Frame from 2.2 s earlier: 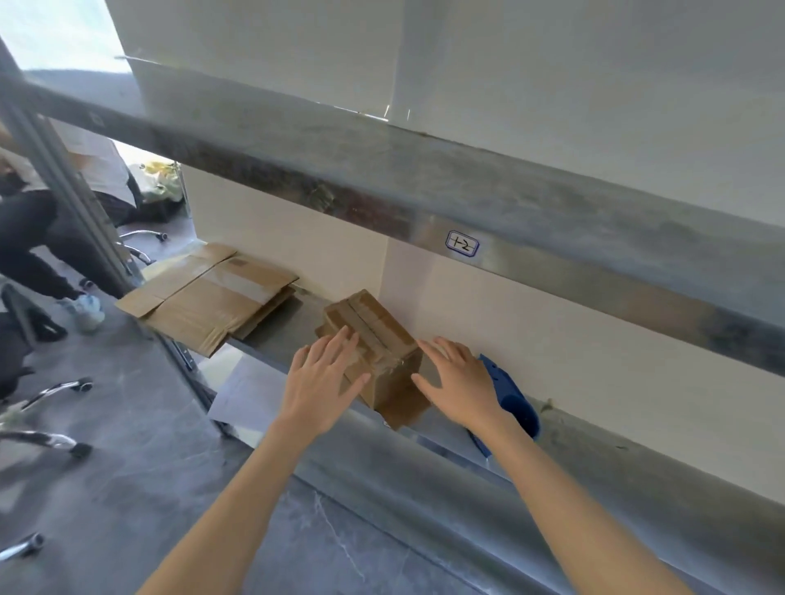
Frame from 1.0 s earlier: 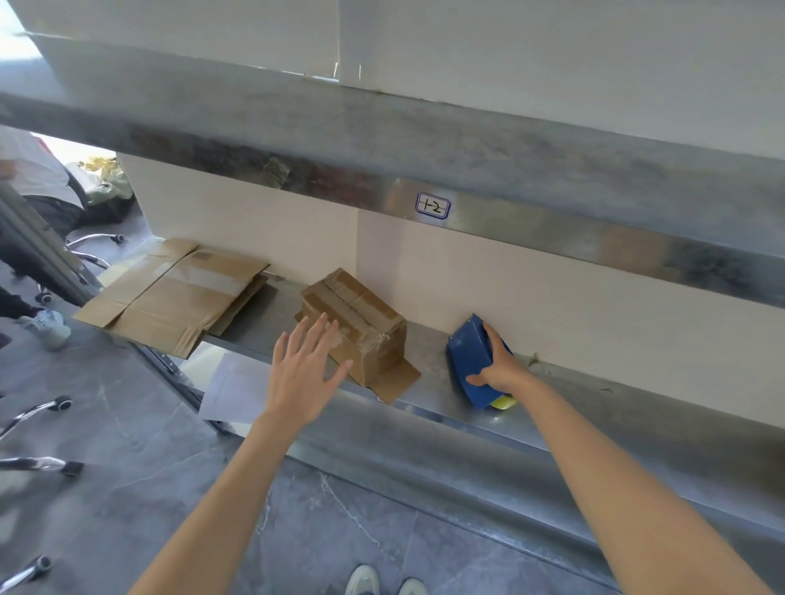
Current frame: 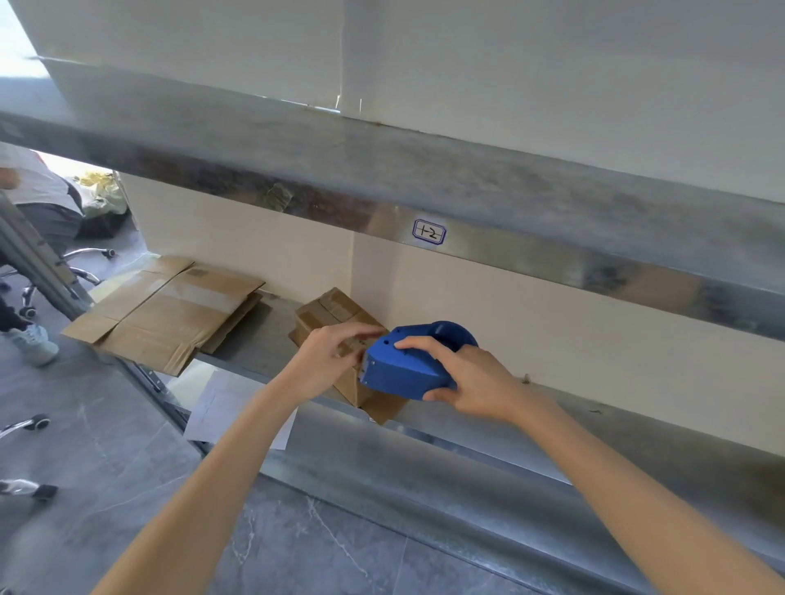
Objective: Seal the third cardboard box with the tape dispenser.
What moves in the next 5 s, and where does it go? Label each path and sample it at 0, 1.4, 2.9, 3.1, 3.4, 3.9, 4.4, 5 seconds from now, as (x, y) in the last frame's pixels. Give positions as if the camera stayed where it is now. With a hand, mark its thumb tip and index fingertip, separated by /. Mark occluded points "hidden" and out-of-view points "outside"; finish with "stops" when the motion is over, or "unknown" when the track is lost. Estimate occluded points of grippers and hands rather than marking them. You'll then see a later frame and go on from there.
small brown cardboard box: (346, 345) (346, 345) (346, 342) (345, 342) (345, 343) (344, 342) (345, 346) (328, 351)
blue tape dispenser: (417, 359) (439, 383) (436, 372) (435, 371) (436, 371) (434, 369) (428, 368) (397, 366)
left hand: (357, 353)/(381, 329) (349, 373)/(348, 373) (350, 368)/(347, 360) (353, 366)/(345, 361) (360, 378)/(345, 361) (362, 379)/(342, 359) (364, 391)/(370, 345) (341, 393)/(351, 345)
right hand: (424, 392)/(400, 341) (438, 396)/(418, 353) (438, 390)/(418, 347) (436, 389)/(415, 346) (436, 389)/(415, 345) (437, 386)/(416, 342) (433, 384)/(408, 338) (399, 380)/(375, 337)

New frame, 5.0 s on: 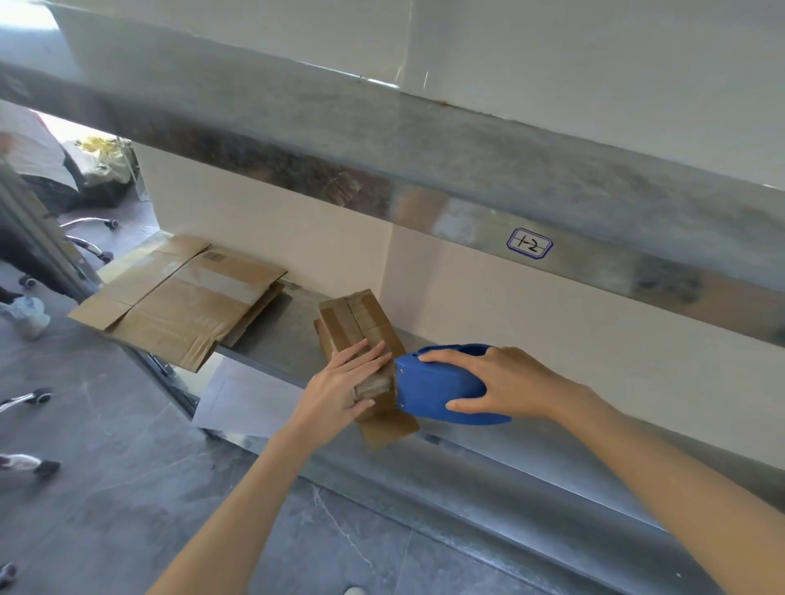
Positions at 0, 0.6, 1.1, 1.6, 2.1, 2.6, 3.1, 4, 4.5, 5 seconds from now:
blue tape dispenser: (451, 384) (496, 366) (473, 370) (447, 368) (469, 372) (469, 372) (480, 367) stops
left hand: (374, 400)/(388, 349) (372, 401)/(385, 349) (372, 402)/(386, 350) (372, 400)/(388, 352) (374, 397)/(385, 350) (390, 392)/(388, 350) (389, 389)/(389, 350) (355, 377)/(369, 357) (344, 381)/(367, 356) (345, 378)/(367, 359)
right hand: (446, 395)/(421, 346) (487, 374)/(465, 328) (459, 374)/(444, 329) (417, 372)/(412, 331) (455, 376)/(465, 342) (461, 368)/(471, 334) (400, 374)/(394, 348) (401, 359)/(391, 355) (411, 362)/(391, 352) (411, 358)/(393, 352)

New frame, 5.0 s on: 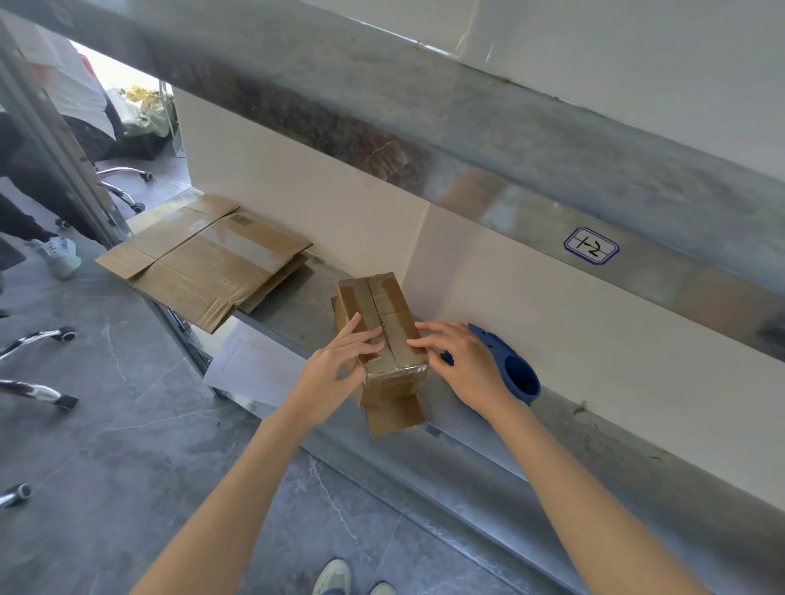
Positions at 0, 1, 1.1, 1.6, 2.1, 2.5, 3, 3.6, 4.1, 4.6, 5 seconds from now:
small brown cardboard box: (380, 340) (382, 340) (382, 340) (383, 341) (383, 343) (382, 341) (376, 338) (369, 329) (356, 320) (339, 332) (326, 335)
left hand: (359, 361)/(384, 345) (384, 378)/(385, 343) (385, 377)/(385, 345) (396, 374)/(385, 344) (385, 363)/(384, 346) (379, 358)/(384, 347) (378, 362)/(382, 335) (342, 324)/(343, 283) (310, 332)/(322, 272) (303, 353)/(308, 304) (309, 376)/(312, 323)
right hand: (428, 350)/(411, 342) (417, 369)/(411, 344) (414, 371)/(411, 344) (402, 369)/(410, 347) (406, 358)/(410, 349) (413, 351)/(407, 342) (425, 347)/(427, 337) (425, 331)/(436, 330) (401, 347)/(415, 309) (383, 339)/(410, 304) (330, 344)/(366, 301)

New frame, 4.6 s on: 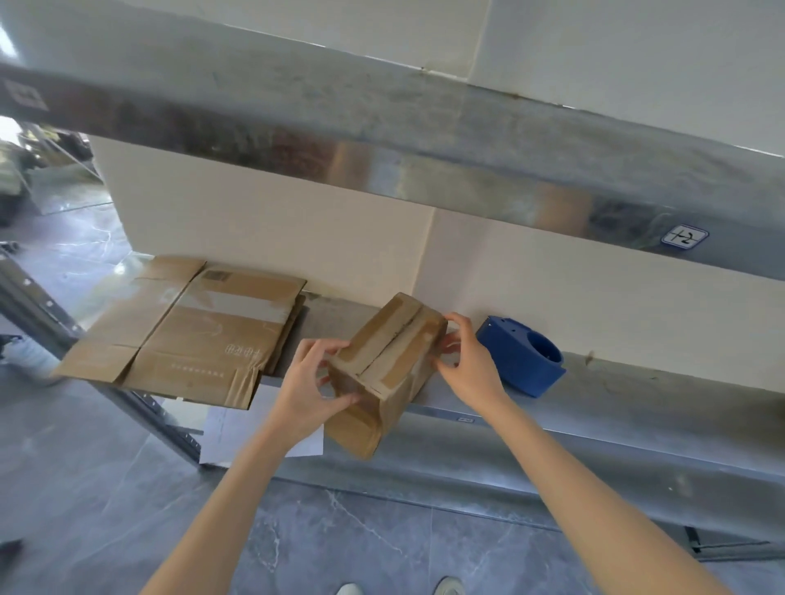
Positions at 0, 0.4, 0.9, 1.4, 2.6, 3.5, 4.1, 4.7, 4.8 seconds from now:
small brown cardboard box: (386, 364) (386, 372) (439, 359) (457, 360) stops
blue tape dispenser: (520, 356) (520, 356) (520, 356) (520, 356) (512, 356) (512, 348) (547, 336) (533, 366) (537, 370)
left hand: (360, 397)/(350, 346) (377, 418)/(368, 364) (456, 392)/(431, 356) (467, 397)/(442, 355) (437, 398)/(413, 355) (418, 394)/(398, 353) (491, 344)/(485, 314) (476, 370)/(492, 364) (473, 372)/(490, 369)
right hand: (427, 356)/(441, 316) (403, 381)/(409, 326) (472, 373)/(454, 341) (495, 362)/(474, 339) (508, 350)/(506, 316) (510, 358)/(499, 312) (557, 364)/(550, 311) (545, 393)/(526, 342) (548, 395)/(525, 343)

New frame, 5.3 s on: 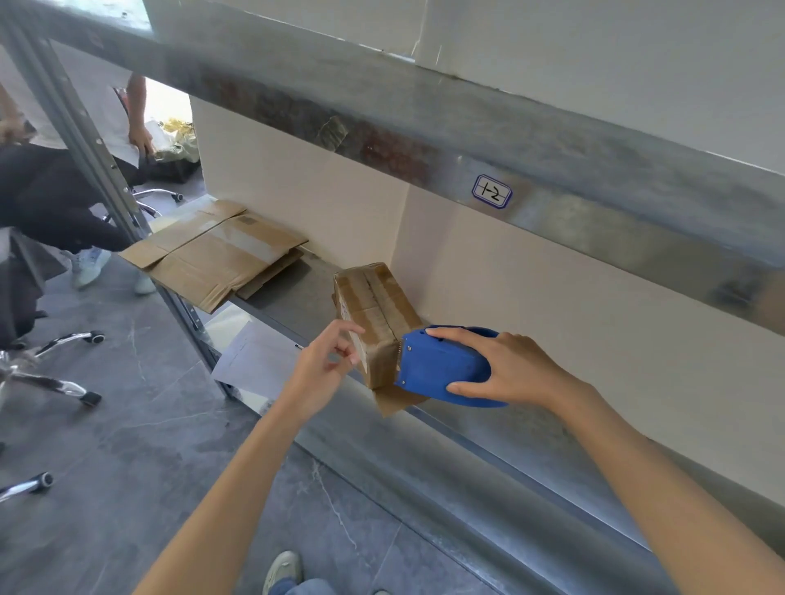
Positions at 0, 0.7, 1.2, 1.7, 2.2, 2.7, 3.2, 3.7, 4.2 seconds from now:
small brown cardboard box: (378, 326) (378, 326) (374, 315) (372, 312) (371, 311) (373, 312) (371, 313) (356, 315) (359, 316)
blue tape dispenser: (453, 366) (445, 364) (443, 353) (441, 348) (439, 349) (442, 345) (426, 348) (403, 340) (456, 334)
left hand: (352, 355)/(364, 341) (367, 352)/(375, 338) (370, 339)/(371, 341) (377, 342)/(381, 328) (376, 351)/(380, 329) (373, 353)/(382, 327) (377, 364)/(388, 335) (347, 358)/(362, 331) (351, 357)/(366, 329)
right hand: (447, 380)/(427, 325) (441, 380)/(423, 325) (444, 373)/(428, 317) (442, 370)/(426, 313) (440, 371)/(426, 313) (444, 369)/(429, 313) (421, 367)/(407, 314) (402, 357)/(381, 309) (452, 346)/(437, 299)

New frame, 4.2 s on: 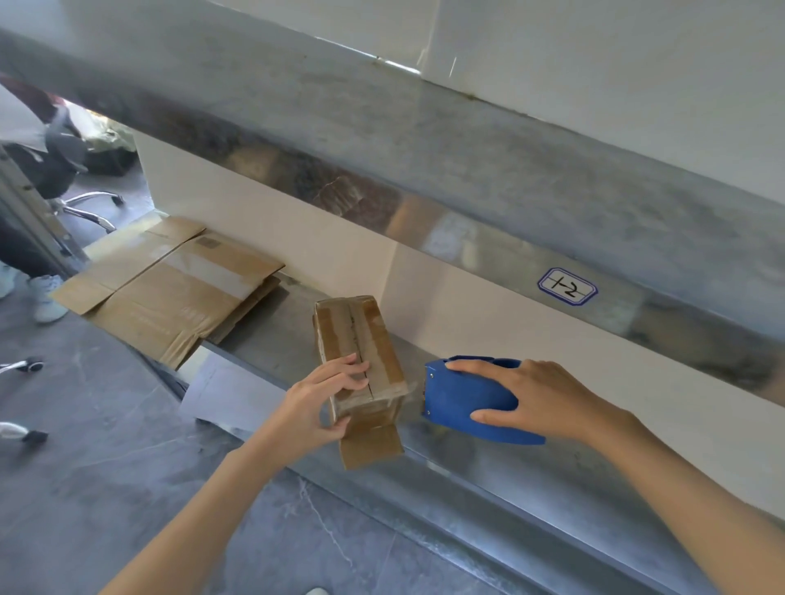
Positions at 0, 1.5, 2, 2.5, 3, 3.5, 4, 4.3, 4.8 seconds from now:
blue tape dispenser: (480, 399) (452, 390) (466, 392) (487, 387) stops
left hand: (352, 416)/(368, 383) (353, 417)/(366, 384) (356, 415)/(366, 386) (366, 411)/(361, 372) (360, 407)/(361, 378) (354, 398)/(360, 380) (366, 390)/(362, 380) (344, 397)/(361, 376) (337, 404)/(361, 377)
right hand: (471, 405)/(451, 351) (434, 388)/(440, 345) (459, 391)/(467, 356) (389, 412)/(385, 356) (387, 399)/(384, 363) (381, 387)/(383, 370) (372, 384)/(382, 368) (394, 379)/(383, 366) (404, 376)/(383, 364)

